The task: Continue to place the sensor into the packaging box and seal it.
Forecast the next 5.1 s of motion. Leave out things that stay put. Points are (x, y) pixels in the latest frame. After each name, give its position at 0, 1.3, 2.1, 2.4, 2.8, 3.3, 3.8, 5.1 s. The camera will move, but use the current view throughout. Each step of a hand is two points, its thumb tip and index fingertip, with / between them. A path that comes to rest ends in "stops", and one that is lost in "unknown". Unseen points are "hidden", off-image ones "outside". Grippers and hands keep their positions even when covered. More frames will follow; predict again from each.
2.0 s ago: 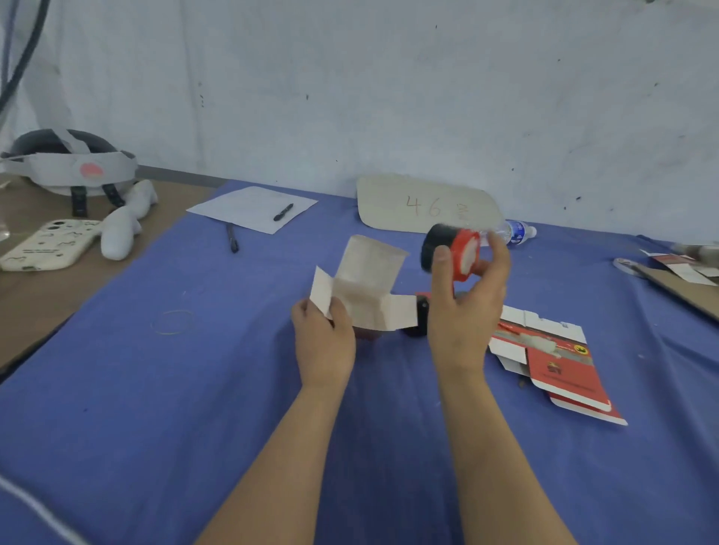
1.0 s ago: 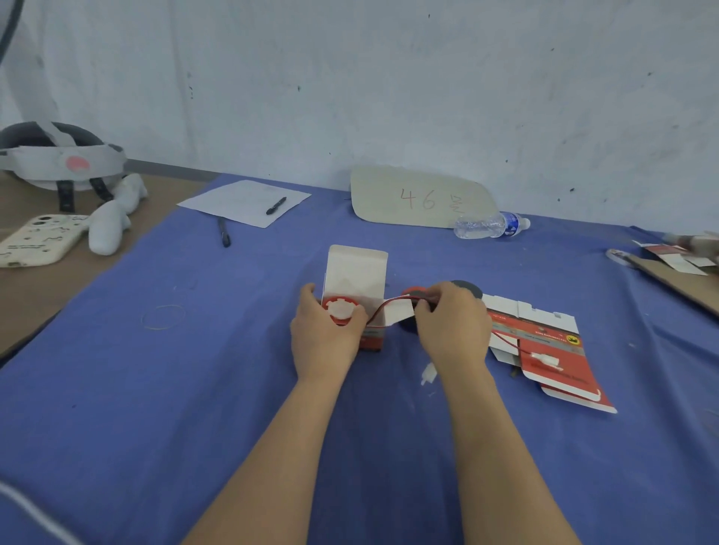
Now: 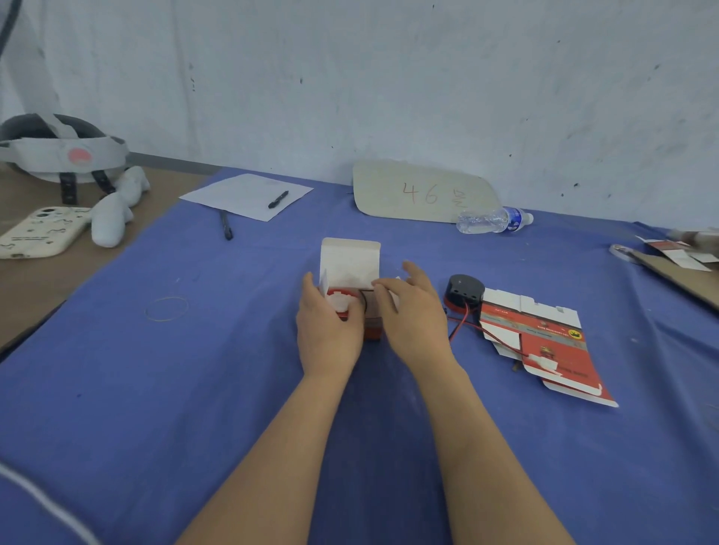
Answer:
left hand: (350, 297)/(307, 269) (354, 295)/(310, 270) (356, 294)/(311, 270) (348, 289)/(313, 272) (365, 296)/(311, 271) (364, 297)/(315, 271) (361, 296)/(321, 273) (336, 297)/(332, 277)
right hand: (380, 285)/(373, 283) (383, 277)/(370, 281) (386, 293)/(373, 292) (391, 301)/(374, 297) (384, 293)/(380, 280) (379, 291)/(369, 276) (373, 290)/(363, 290) (373, 289)/(365, 300)

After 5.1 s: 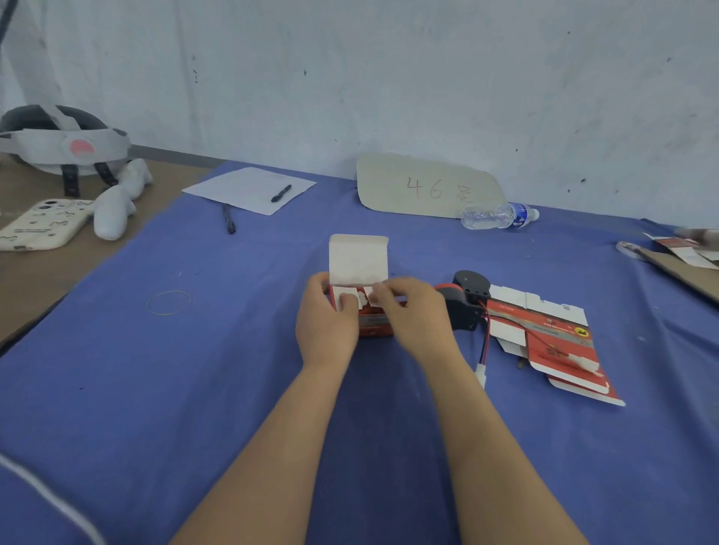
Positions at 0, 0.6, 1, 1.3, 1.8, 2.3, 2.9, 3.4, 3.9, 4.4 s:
red and white packaging box: (363, 307) (364, 307) (373, 302) (373, 300) (369, 299) (369, 299) (367, 298) (497, 256) hidden hidden
left hand: (340, 292)/(336, 271) (330, 289)/(357, 275) (368, 293)/(359, 274) (359, 287)/(353, 270) (357, 294)/(358, 278) (345, 286)/(350, 285) (345, 291)/(347, 290) (469, 242)/(458, 228) unknown
right hand: (377, 285)/(369, 295) (370, 310)/(370, 274) (384, 298)/(383, 274) (393, 285)/(387, 274) (386, 286)/(381, 274) (394, 284)/(395, 273) (393, 299)/(374, 295) (544, 253)/(520, 249) unknown

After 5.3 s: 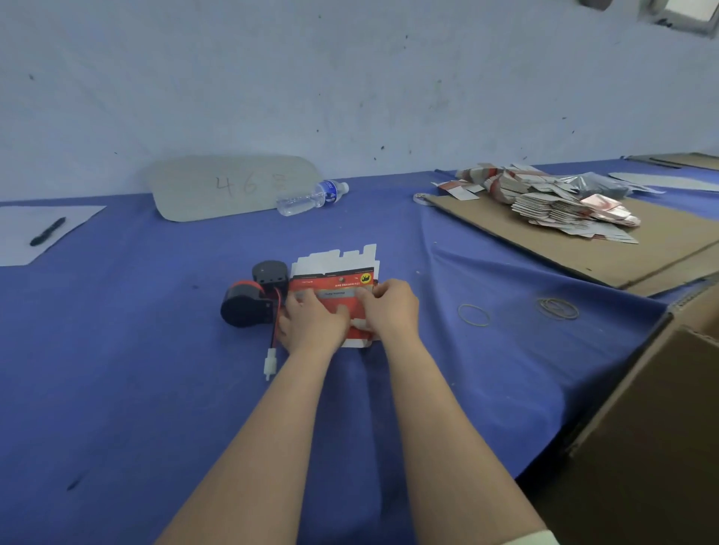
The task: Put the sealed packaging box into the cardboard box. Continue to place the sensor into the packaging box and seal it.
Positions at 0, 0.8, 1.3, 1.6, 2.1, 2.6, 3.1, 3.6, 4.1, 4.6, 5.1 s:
red and white packaging box: (335, 292) (268, 232) (91, 302) (110, 304) (142, 313) (165, 312) (140, 318) (129, 319) (136, 316) (137, 316) (133, 306)
left hand: (337, 305)/(308, 291) (200, 202)/(196, 208) (41, 290)/(25, 293) (61, 314)/(7, 277) (80, 295)/(92, 278) (128, 311)/(103, 276) (101, 320)/(90, 278) (91, 316)/(76, 270) (92, 316)/(87, 270) (112, 328)/(80, 273) (86, 302)/(96, 287)
right hand: (360, 288)/(368, 298) (325, 228)/(320, 226) (136, 291)/(140, 288) (153, 277)/(132, 304) (156, 306)/(160, 271) (188, 308)/(172, 284) (146, 302)/(148, 280) (139, 296)/(128, 290) (147, 306)/(150, 283) (151, 312)/(146, 284) (156, 292)/(167, 258)

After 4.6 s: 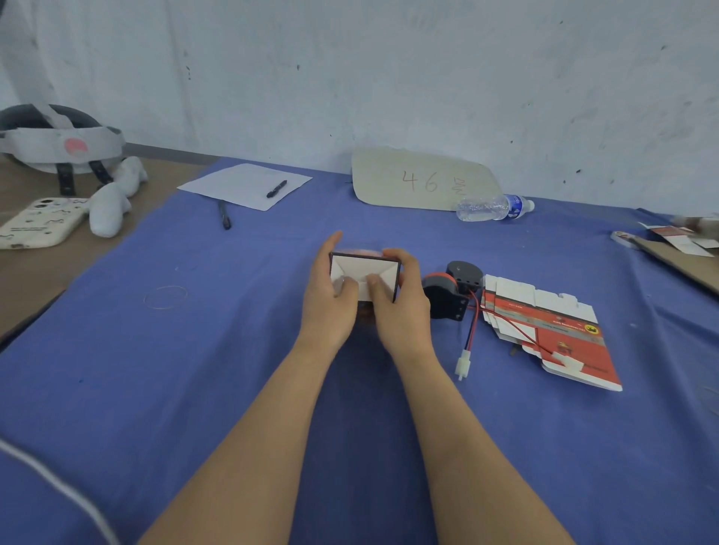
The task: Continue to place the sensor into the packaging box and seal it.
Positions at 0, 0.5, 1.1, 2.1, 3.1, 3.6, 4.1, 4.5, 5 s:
red and white packaging box: (364, 278) (365, 268) (362, 281) (357, 279) (348, 268) (363, 288) (365, 270) (357, 278) (351, 283)
red and black wired sensor: (443, 296) (443, 296) (443, 296) (443, 296) (443, 296) (443, 296) (443, 296) (435, 293) (425, 290)
left hand: (343, 281)/(336, 229) (336, 253)/(347, 243) (350, 252)/(346, 267) (332, 239)/(334, 252) (326, 239)/(326, 228) (309, 267)/(314, 292) (328, 254)/(339, 242) (346, 263)/(323, 253) (319, 266)/(294, 258)
right hand: (376, 277)/(382, 252) (388, 262)/(399, 234) (373, 265)/(369, 285) (371, 261)/(363, 261) (398, 247)/(377, 266) (413, 270)/(398, 285) (406, 262)/(385, 293) (432, 264)/(431, 254) (404, 299)/(432, 273)

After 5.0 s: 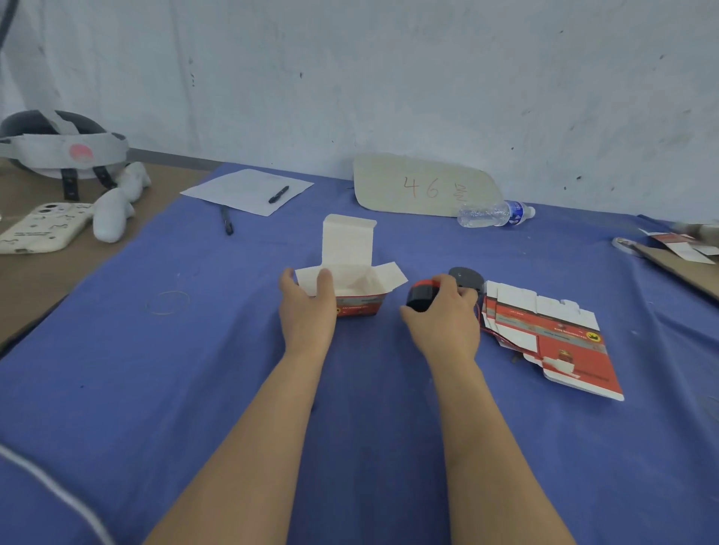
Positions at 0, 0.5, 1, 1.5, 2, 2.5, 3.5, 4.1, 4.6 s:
red and white packaging box: (353, 289) (361, 294) (355, 302) (355, 304) (360, 298) (370, 300) (383, 300) (352, 291) (318, 276)
red and black wired sensor: (427, 297) (437, 260) (366, 273) (366, 281) (358, 293) (369, 294) (374, 299) (343, 289) (312, 277)
left hand: (321, 272)/(296, 264) (327, 277)/(323, 275) (322, 281)/(332, 284) (325, 284)/(335, 292) (356, 285)/(316, 269) (364, 283)/(362, 271) (378, 287)/(375, 275) (344, 282)/(341, 273) (310, 265)/(300, 265)
right hand: (406, 306)/(433, 279) (412, 267)/(454, 236) (340, 289)/(381, 261) (353, 282)/(374, 262) (377, 284)/(371, 309) (396, 286)/(382, 299) (443, 275)/(440, 280) (406, 260)/(403, 264) (388, 296)/(371, 289)

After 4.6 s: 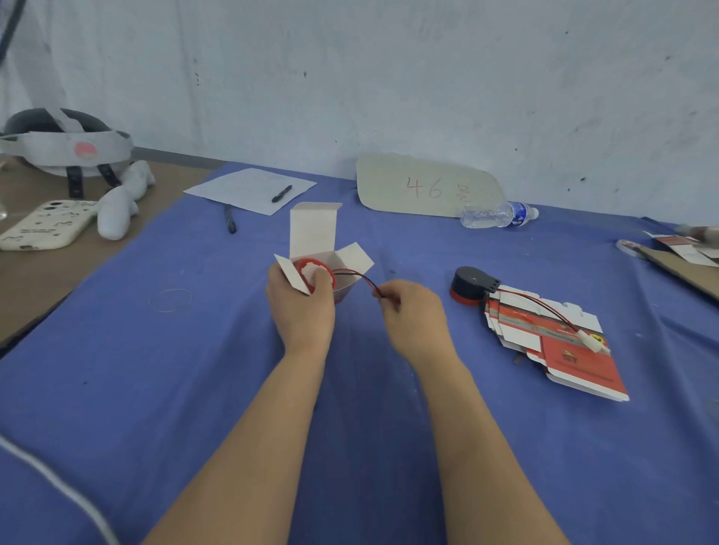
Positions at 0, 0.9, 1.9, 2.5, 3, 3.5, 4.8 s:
red and white packaging box: (320, 275) (361, 281) (365, 285) (367, 282) (345, 276) (353, 275) (360, 281)
red and black wired sensor: (315, 275) (351, 278) (353, 284) (358, 281) (333, 276) (342, 274) (349, 279)
left hand: (313, 264)/(302, 263) (354, 275)/(351, 264) (355, 277)/(349, 269) (359, 275)/(344, 259) (337, 271)/(324, 264) (343, 269)/(328, 260) (351, 272)/(345, 265)
right hand: (390, 295)/(374, 288) (378, 274)/(371, 290) (409, 273)/(406, 263) (451, 243)/(397, 267) (379, 302)/(370, 299) (385, 275)/(378, 269) (410, 271)/(432, 235)

